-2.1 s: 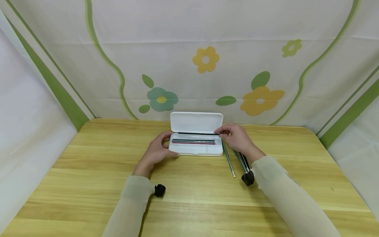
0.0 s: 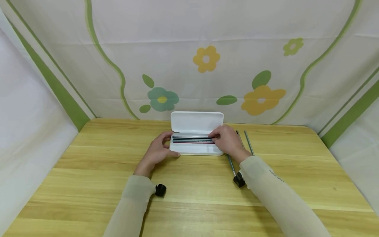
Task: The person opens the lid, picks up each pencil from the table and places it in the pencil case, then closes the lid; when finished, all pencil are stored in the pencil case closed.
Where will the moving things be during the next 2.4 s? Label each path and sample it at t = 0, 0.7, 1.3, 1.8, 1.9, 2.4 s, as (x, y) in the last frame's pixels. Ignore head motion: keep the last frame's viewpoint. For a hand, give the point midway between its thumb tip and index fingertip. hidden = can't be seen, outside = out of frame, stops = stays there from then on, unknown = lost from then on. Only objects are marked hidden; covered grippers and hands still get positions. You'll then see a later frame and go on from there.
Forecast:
right hand: (212, 139) (210, 139) (212, 136) (226, 127) (229, 127) (241, 131)

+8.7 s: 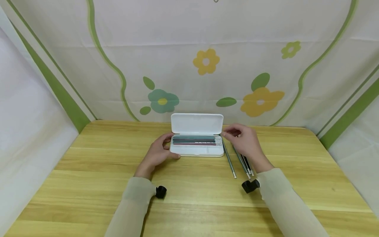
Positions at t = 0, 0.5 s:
right hand: (224, 133) (237, 136)

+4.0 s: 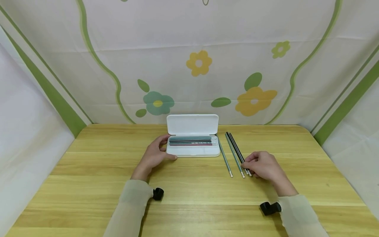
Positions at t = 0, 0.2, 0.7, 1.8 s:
dark blue pencil: (240, 154) (241, 153) (247, 139) (221, 126)
right hand: (245, 166) (246, 164) (251, 151) (233, 139)

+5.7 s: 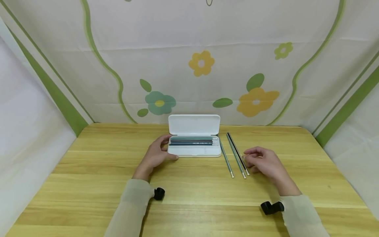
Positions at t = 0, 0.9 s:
right hand: (245, 156) (246, 165)

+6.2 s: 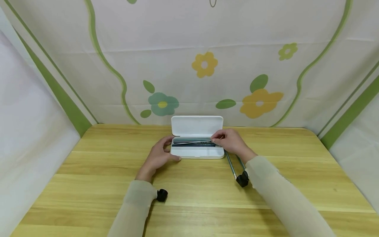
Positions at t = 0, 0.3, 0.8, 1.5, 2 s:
right hand: (212, 141) (212, 142) (212, 144) (229, 138) (243, 145)

